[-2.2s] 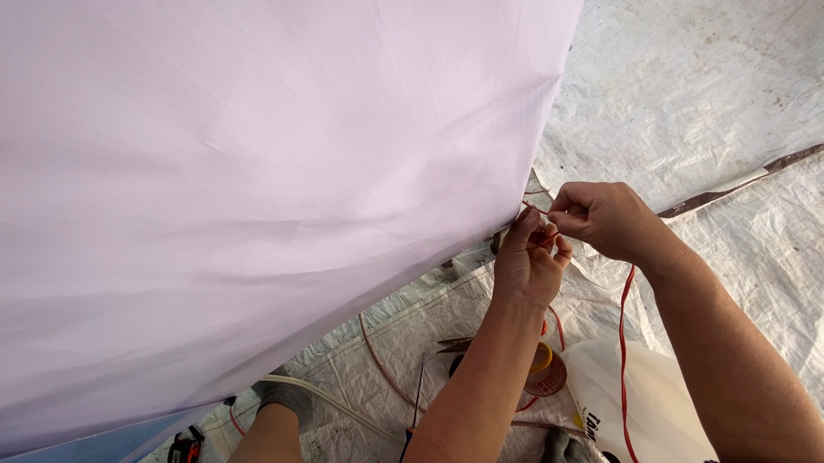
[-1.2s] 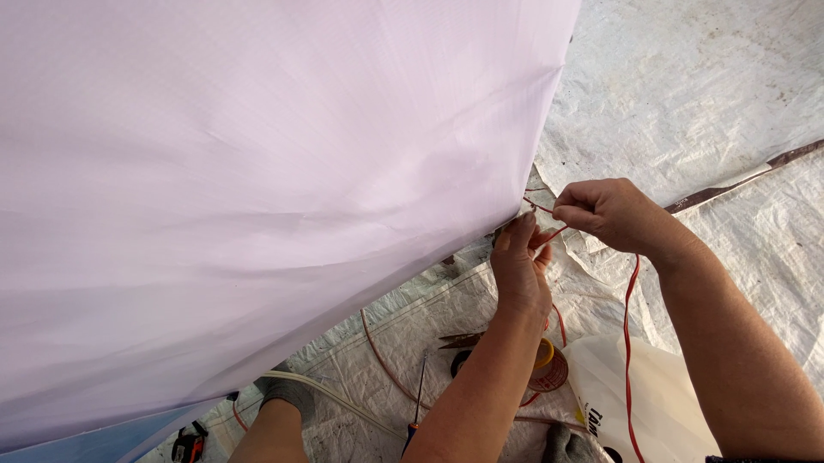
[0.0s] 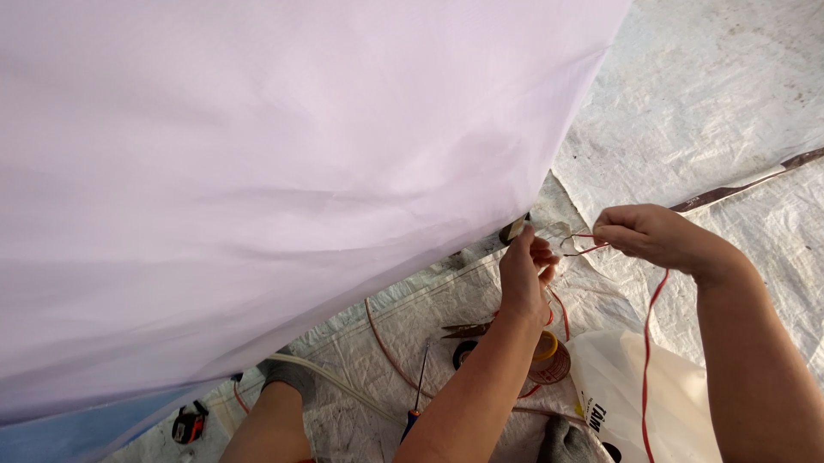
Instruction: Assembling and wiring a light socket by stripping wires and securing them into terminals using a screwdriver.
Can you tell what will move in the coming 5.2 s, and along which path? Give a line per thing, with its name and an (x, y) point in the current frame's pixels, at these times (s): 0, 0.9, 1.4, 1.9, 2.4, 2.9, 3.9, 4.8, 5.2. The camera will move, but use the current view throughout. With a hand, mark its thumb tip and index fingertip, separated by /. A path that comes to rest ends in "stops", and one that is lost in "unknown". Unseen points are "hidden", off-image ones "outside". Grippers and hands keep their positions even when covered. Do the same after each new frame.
red twin-core wire: (659, 288) outside outside outside outside (443, 366) (447, 337) (441, 382) (426, 419)
left hand: (527, 229)/(543, 245) outside outside outside outside outside outside outside outside
right hand: (599, 231)/(603, 252) (444, 369)/(444, 351) unknown

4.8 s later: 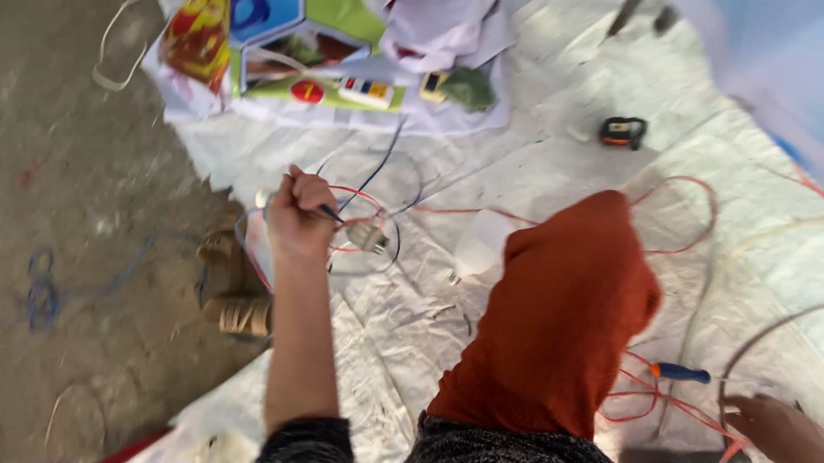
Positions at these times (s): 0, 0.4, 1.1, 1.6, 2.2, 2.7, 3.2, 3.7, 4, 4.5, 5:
red twin-core wire: (650, 392) (629, 383) stops
off-white plug with blue cord: (367, 237) (712, 290) outside outside outside outside outside outside outside outside (804, 335)
blue-handled screwdriver: (695, 376) (695, 376) (695, 376) (695, 376) (695, 376) (695, 376) (695, 376) (695, 376) (695, 376) (695, 376) (718, 366)
left hand: (289, 173)/(289, 174) (561, 139)/(569, 145) outside outside outside outside outside outside outside outside (715, 332)/(720, 309)
right hand: (729, 417)/(724, 399) (737, 374)/(802, 284) outside outside outside outside outside outside outside outside (720, 349)/(714, 350)

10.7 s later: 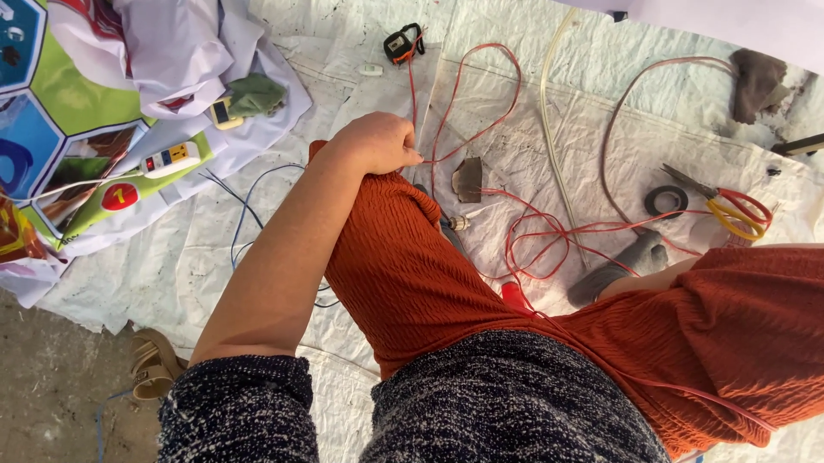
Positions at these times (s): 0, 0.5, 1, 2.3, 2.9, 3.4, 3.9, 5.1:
off-white plug with blue cord: (457, 223) (457, 223) (457, 223) hidden (525, 116) (533, 149) (539, 161) (532, 159)
blue-handled screwdriver: hidden hidden hidden (544, 190) (525, 206) (523, 192) stops
left hand: (412, 159)/(404, 154) (410, 157)/(400, 153) (431, 172)/(426, 171) (487, 215)/(484, 219) (509, 151)/(521, 127) (518, 178)/(508, 146) (535, 192)/(507, 172) (527, 186)/(507, 165)

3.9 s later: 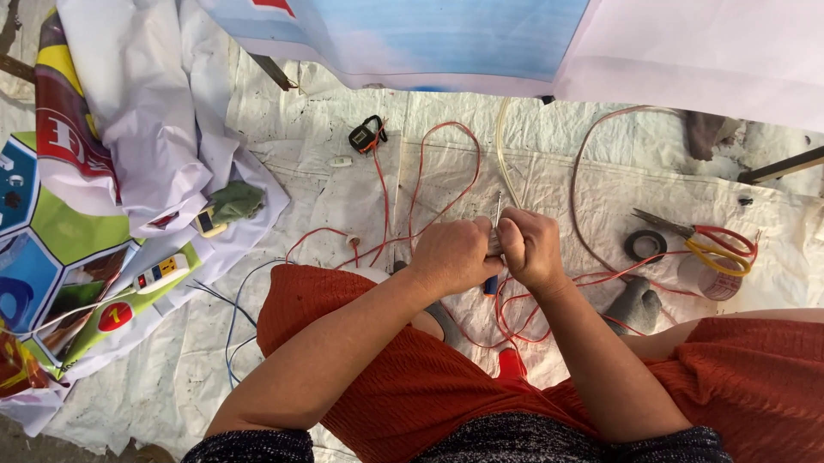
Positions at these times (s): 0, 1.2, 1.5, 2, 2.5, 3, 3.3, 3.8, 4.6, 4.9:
off-white plug with blue cord: (494, 240) (489, 239) (487, 243) (486, 231) (483, 233) (484, 244) (482, 247) (487, 217) (495, 231) (491, 231)
left hand: (503, 262)/(473, 245) (494, 256)/(472, 238) (492, 264)/(471, 249) (489, 256)/(469, 243) (483, 253)/(461, 232) (485, 269)/(468, 256) (488, 277)/(470, 272) (492, 241)/(476, 211) (506, 256)/(474, 242) (509, 257)/(483, 252)
right hand: (503, 220)/(506, 243) (498, 218)/(503, 244) (500, 221)/(504, 247) (527, 208)/(495, 226) (499, 212)/(497, 238) (508, 221)/(506, 247) (510, 221)/(503, 247) (531, 194)/(509, 213) (501, 218)/(501, 240) (501, 213)/(502, 238)

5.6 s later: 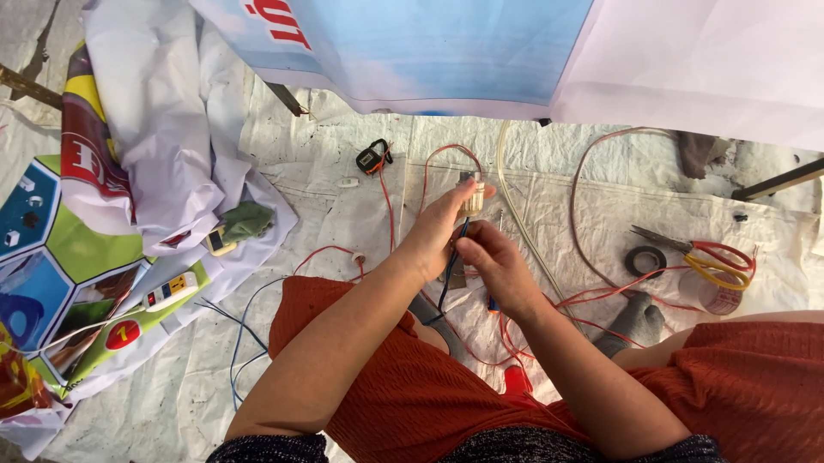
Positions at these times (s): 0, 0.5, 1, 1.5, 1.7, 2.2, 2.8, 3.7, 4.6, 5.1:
off-white plug with blue cord: (472, 195) (470, 215) (483, 261) (482, 248) (481, 247) (482, 239) (484, 237) (484, 238) (479, 244) (480, 243)
left hand: (470, 177)/(486, 183) (469, 202)/(469, 200) (491, 237)/(476, 237) (484, 226)/(465, 228) (488, 222)/(467, 232) (495, 250)/(491, 223) (498, 251)/(490, 222) (491, 244)/(496, 216) (497, 249)/(481, 239) (494, 237)/(471, 233)
right hand: (461, 235)/(455, 238) (500, 230)/(491, 253) (464, 281)/(475, 283) (458, 260)/(489, 251) (460, 261)/(487, 252) (469, 265)/(480, 256) (470, 252)/(484, 241) (473, 265)/(483, 251) (471, 275)/(478, 279) (466, 255)/(489, 261)

